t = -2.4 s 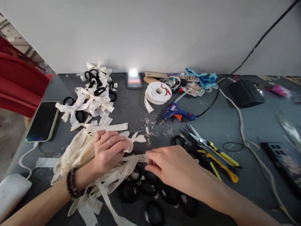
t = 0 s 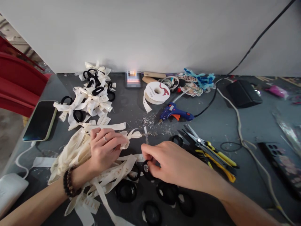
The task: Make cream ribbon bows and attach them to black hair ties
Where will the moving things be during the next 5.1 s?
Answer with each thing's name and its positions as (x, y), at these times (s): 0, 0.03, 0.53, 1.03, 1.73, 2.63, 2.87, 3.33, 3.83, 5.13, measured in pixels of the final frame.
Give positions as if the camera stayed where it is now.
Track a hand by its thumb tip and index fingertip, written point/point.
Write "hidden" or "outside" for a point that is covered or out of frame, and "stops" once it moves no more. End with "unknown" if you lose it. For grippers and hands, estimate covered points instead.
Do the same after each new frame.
cream ribbon bow: (129, 136) (129, 136) (129, 137) (129, 136) (131, 139) (135, 150) (133, 149) (132, 150) (132, 150) (133, 146)
black hair tie: (150, 170) (150, 170) (147, 161) (150, 157) (159, 148) (136, 137) (137, 137) (136, 138) (136, 138) (133, 133)
left hand: (119, 136)/(127, 143) (119, 136)/(127, 143) (119, 136)/(127, 142) (121, 137)/(127, 143) (120, 137)/(127, 145) (124, 142)/(131, 149) (124, 140)/(129, 148) (124, 140)/(128, 148) (123, 140)/(128, 147) (125, 137)/(133, 142)
right hand: (155, 162)/(152, 166) (154, 163)/(151, 165) (144, 157)/(139, 160) (145, 154)/(134, 162) (144, 150)/(144, 151) (133, 146)/(137, 146) (132, 145)/(136, 146) (132, 145)/(136, 149) (134, 147)/(136, 147) (145, 92)/(137, 94)

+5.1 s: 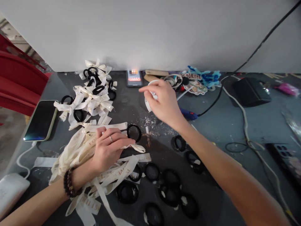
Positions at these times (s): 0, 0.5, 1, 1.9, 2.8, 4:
cream ribbon bow: (134, 147) (134, 145) (131, 142) stops
left hand: (126, 138)/(134, 142) (124, 137)/(133, 142) (125, 139)/(131, 135) (121, 139)/(130, 133) (125, 139)/(128, 127) (128, 139)/(130, 142)
right hand: (147, 90)/(138, 93) (136, 137)/(131, 139) (137, 140)/(133, 142) (135, 145)/(134, 151) (135, 138)/(132, 141) (148, 78)/(142, 78)

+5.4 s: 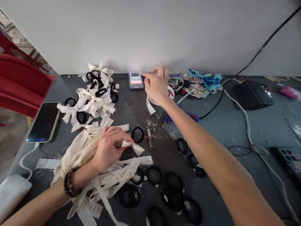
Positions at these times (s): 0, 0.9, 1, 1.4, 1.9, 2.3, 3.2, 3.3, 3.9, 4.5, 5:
cream ribbon bow: (133, 146) (132, 144) (132, 144) (131, 140) (130, 141) (129, 140) (132, 141) (132, 142) (129, 138) stops
black hair tie: (137, 135) (137, 135) (136, 134) (133, 132) (131, 133) (131, 135) (130, 136) (130, 136) (129, 133) (132, 132) (137, 134)
left hand: (131, 142)/(132, 143) (127, 140)/(130, 141) (127, 140)/(130, 140) (130, 140)/(129, 129) (129, 141)/(130, 135) (128, 139)/(128, 132) (128, 138)/(128, 130) (128, 139)/(128, 130) (127, 138)/(126, 128) (130, 141)/(129, 129) (127, 139)/(130, 132)
right hand: (148, 80)/(141, 77) (136, 135)/(132, 132) (135, 137)/(132, 133) (134, 144)/(134, 137) (131, 143)/(131, 139) (130, 143)/(131, 142) (144, 83)/(139, 82) (146, 79)/(141, 77) (133, 143)/(133, 142) (133, 141)/(132, 142) (137, 142)/(135, 144)

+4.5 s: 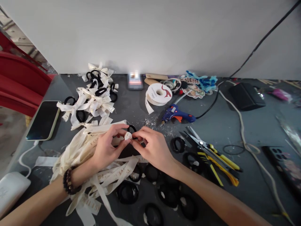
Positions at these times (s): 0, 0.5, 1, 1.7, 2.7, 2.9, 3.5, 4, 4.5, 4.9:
cream ribbon bow: (128, 137) (130, 137) (130, 139) (131, 137) (128, 137) (128, 137) (127, 139) (125, 131) (130, 142) (128, 143)
black hair tie: (131, 131) (136, 133) (135, 131) (138, 131) (136, 132) (133, 132) (130, 132) (128, 124) (127, 132) (126, 133)
left hand: (129, 139)/(128, 128) (126, 138)/(129, 130) (126, 138)/(128, 134) (124, 135)/(127, 132) (126, 138)/(125, 127) (125, 137)/(127, 131) (128, 138)/(127, 128) (130, 138)/(122, 123) (131, 142)/(123, 122) (130, 144)/(126, 125)
right hand: (132, 140)/(131, 140) (135, 141)/(134, 143) (134, 140)/(132, 140) (136, 139)/(136, 143) (133, 140)/(131, 143) (131, 141)/(130, 141) (128, 143)/(128, 143) (131, 137)/(127, 136) (146, 89)/(139, 86) (141, 86)/(137, 82)

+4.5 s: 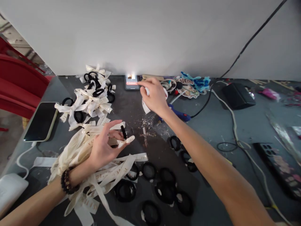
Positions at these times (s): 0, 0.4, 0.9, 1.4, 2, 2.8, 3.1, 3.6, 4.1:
cream ribbon bow: (127, 141) (126, 142) (127, 143) (126, 142) (127, 135) (126, 140) (125, 137) stops
left hand: (128, 142)/(120, 122) (128, 143)/(123, 125) (128, 143)/(124, 128) (127, 143)/(124, 125) (128, 139)/(125, 133) (124, 139)/(124, 138) (125, 138)/(123, 136) (123, 139)/(122, 137) (124, 138)/(121, 138)
right hand: (142, 89)/(135, 87) (138, 87)/(134, 83) (145, 88)/(138, 81) (139, 88)/(135, 81) (138, 119)/(131, 117) (132, 137)/(125, 135) (133, 137)/(126, 134) (141, 90)/(135, 84) (140, 87)/(136, 79)

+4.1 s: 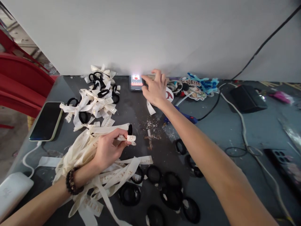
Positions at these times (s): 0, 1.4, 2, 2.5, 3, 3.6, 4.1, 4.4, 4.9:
right hand: (146, 87)/(141, 79) (142, 89)/(139, 82) (141, 91)/(137, 82) (149, 86)/(142, 80) (147, 87)/(140, 86) (146, 89)/(140, 84) (145, 91)/(140, 85) (142, 89)/(136, 82) (146, 89)/(140, 81)

